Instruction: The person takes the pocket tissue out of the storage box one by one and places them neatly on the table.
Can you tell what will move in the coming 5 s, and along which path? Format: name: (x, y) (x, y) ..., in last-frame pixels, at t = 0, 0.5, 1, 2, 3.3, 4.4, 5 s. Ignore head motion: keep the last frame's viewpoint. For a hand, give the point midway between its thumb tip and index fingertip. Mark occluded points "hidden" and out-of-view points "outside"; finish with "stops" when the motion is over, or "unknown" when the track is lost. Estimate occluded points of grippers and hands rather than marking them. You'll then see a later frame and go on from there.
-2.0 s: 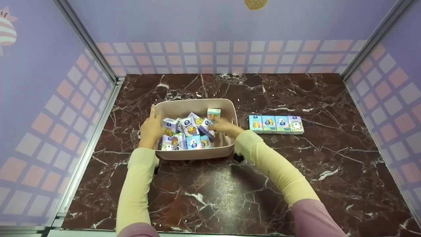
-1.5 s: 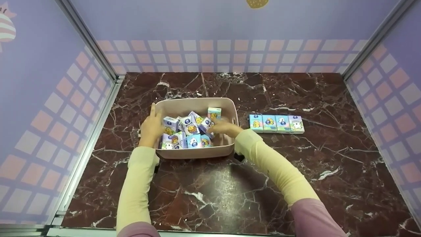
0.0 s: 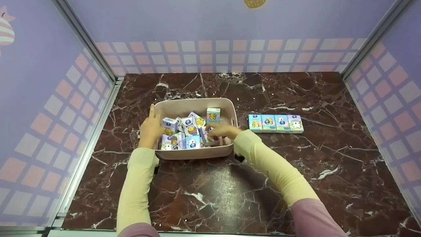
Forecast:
purple tissue pack with cookie cartoon: (204, 135) (206, 137) (206, 136) (207, 124) (275, 106) (312, 118) (309, 121)
right hand: (204, 131) (203, 133) (202, 132) (207, 117) (279, 100) (318, 113) (314, 118)

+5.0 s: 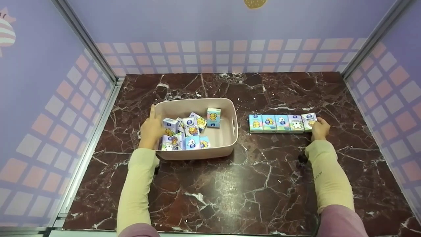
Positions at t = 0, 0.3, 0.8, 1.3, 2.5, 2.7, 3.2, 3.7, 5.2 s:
right hand: (315, 118) (312, 118) (309, 119) (312, 110) (248, 99) (236, 103) (217, 109) (210, 112) (212, 114)

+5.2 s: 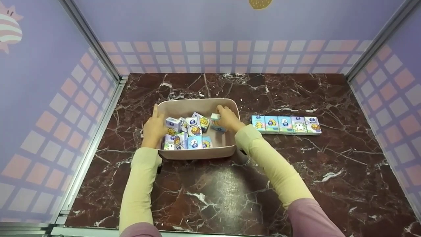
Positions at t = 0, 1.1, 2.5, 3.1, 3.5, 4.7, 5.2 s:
blue tissue pack with yellow cartoon: (217, 122) (230, 99) (256, 137) (259, 141) stops
right hand: (215, 114) (236, 103) (258, 132) (262, 136) (262, 137) (250, 114) (225, 117)

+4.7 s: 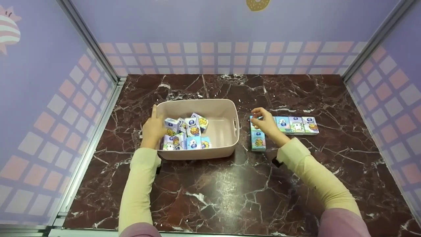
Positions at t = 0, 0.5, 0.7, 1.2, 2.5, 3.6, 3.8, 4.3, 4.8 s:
blue tissue pack with white cartoon: (193, 143) (193, 143) (193, 143) (193, 143) (193, 143) (193, 141) (195, 137) (202, 126) (216, 120)
right hand: (248, 114) (224, 117) (215, 121) (199, 133) (190, 133) (196, 135) (197, 130) (204, 115) (218, 108)

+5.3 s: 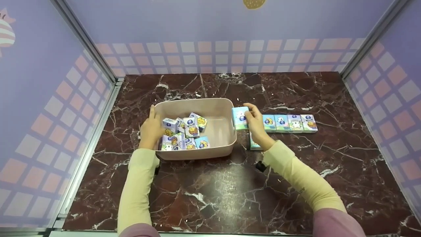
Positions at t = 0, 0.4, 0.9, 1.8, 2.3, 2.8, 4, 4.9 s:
blue tissue pack with white cartoon: (241, 118) (262, 118) (270, 128) (271, 138) stops
right hand: (242, 106) (264, 107) (272, 117) (276, 129) (274, 130) (250, 137) (239, 119) (207, 127)

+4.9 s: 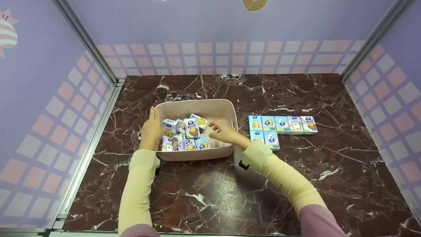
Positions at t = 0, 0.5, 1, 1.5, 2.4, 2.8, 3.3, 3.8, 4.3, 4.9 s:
blue tissue pack with cookie cartoon: (203, 144) (202, 143) (202, 142) (201, 140) (200, 143) (201, 139) (204, 135) (211, 125) (231, 119) (269, 126)
right hand: (207, 128) (200, 137) (199, 138) (197, 136) (195, 137) (198, 137) (205, 128) (211, 114) (233, 108) (272, 116)

